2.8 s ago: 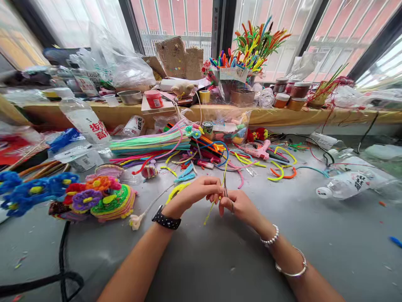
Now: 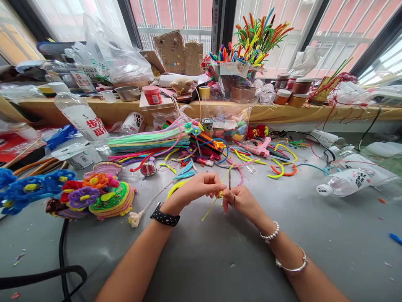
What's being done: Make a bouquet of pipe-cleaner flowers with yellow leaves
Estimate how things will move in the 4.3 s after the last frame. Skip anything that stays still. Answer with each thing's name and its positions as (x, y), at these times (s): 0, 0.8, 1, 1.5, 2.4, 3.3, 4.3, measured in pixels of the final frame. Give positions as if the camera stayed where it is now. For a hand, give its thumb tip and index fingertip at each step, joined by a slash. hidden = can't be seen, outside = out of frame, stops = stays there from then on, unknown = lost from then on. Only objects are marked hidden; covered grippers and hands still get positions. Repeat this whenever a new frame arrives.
left hand: (227, 187)/(217, 191) (227, 190)/(219, 195) (227, 188)/(218, 193) (229, 191)/(220, 196) (229, 193)/(222, 199) (228, 192)/(220, 196) (228, 188)/(217, 192)

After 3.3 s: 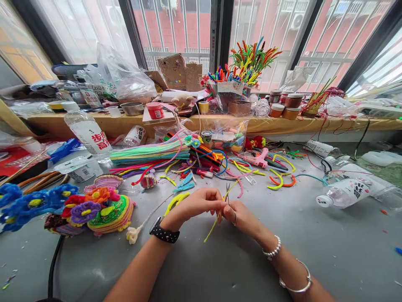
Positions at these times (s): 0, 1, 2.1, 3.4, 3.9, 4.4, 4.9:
right hand: (225, 206)/(218, 226) (221, 206)/(223, 228) (226, 201)/(219, 224) (230, 203)/(222, 224) (228, 202)/(219, 224) (226, 204)/(230, 228) (228, 202)/(228, 230)

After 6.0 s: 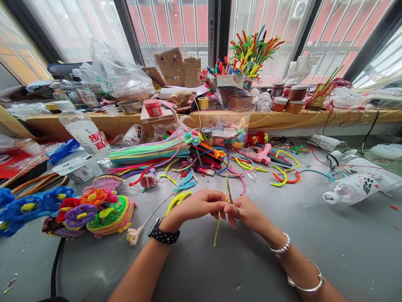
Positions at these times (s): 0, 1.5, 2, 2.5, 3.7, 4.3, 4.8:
small metal scissors: (231, 199) (228, 200) (232, 199) (234, 201) (227, 208) (225, 199) (227, 198)
thin yellow pipe cleaner: (220, 212) (220, 210) (212, 198) (214, 199) (220, 211) (218, 205) (218, 210)
left hand: (231, 206)/(226, 214) (228, 201)/(221, 212) (220, 181)/(218, 187) (223, 183)/(221, 190) (230, 203)/(226, 208) (226, 194)/(219, 200) (227, 193)/(220, 199)
right hand: (224, 205)/(235, 229) (221, 207)/(234, 232) (219, 206)/(222, 225) (218, 213)/(222, 222) (219, 228)/(219, 236) (218, 209)/(220, 222) (233, 206)/(220, 221)

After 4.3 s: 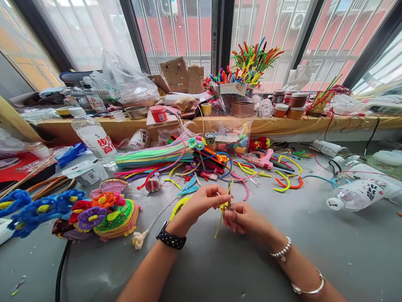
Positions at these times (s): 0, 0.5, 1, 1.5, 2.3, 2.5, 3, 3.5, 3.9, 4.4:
small metal scissors: (229, 204) (232, 202) (231, 201) (231, 200) (232, 201) (232, 201) (237, 199) (234, 204) (230, 206) (222, 216)
thin yellow pipe cleaner: (223, 209) (223, 215) (222, 214) (223, 211) (223, 214) (223, 214) (223, 200) (224, 203) (222, 206) (222, 209)
left hand: (231, 198)/(224, 204) (231, 198)/(225, 203) (233, 200)/(225, 205) (232, 195)/(223, 202) (235, 201)/(226, 207) (234, 201)/(225, 207) (224, 183)/(224, 188) (225, 185)/(225, 189) (215, 178)/(216, 183) (216, 179)/(217, 182)
right hand: (223, 213)/(225, 227) (239, 210)/(225, 226) (233, 210)/(228, 228) (229, 205)/(230, 226) (233, 207)/(229, 230) (230, 206)/(233, 229) (235, 198)/(230, 220) (222, 214)/(223, 223) (224, 212)/(219, 230) (230, 229)/(216, 249)

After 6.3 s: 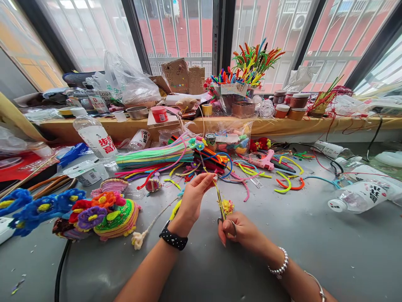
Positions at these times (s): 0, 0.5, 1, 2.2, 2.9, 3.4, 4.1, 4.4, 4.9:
thin yellow pipe cleaner: (220, 206) (221, 207) (222, 211) (220, 214) (217, 210) (221, 209) (221, 208) (222, 211) (221, 215)
left hand: (214, 176)/(214, 176) (214, 177)/(215, 176) (218, 180)/(220, 180) (222, 184)/(224, 188) (221, 182)/(222, 184) (218, 180)/(219, 183) (217, 178)/(219, 182) (220, 180)/(221, 186) (222, 182)/(224, 187)
right hand: (222, 221)/(224, 247) (227, 219)/(223, 246) (228, 227)/(224, 248) (230, 226)/(219, 248) (221, 222)/(222, 246) (221, 216)/(225, 242) (228, 220)/(217, 246) (228, 225)/(214, 249) (226, 231)/(218, 256)

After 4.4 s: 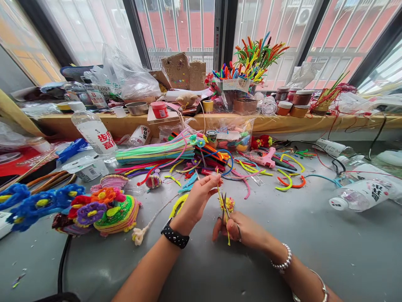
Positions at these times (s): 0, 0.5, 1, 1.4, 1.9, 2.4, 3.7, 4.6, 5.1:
small metal scissors: (224, 211) (223, 213) (223, 213) (224, 211) (226, 210) (225, 212) (226, 210) (224, 211) (236, 204)
thin yellow pipe cleaner: (223, 208) (222, 212) (221, 209) (221, 204) (221, 201) (223, 209) (223, 207) (221, 201) (216, 200)
right hand: (230, 222)/(214, 245) (228, 228)/(219, 252) (224, 226)/(226, 253) (222, 223)/(227, 249) (222, 217)/(231, 247) (225, 225)/(222, 247) (227, 220)/(222, 240) (218, 218)/(227, 247) (220, 210)/(219, 224)

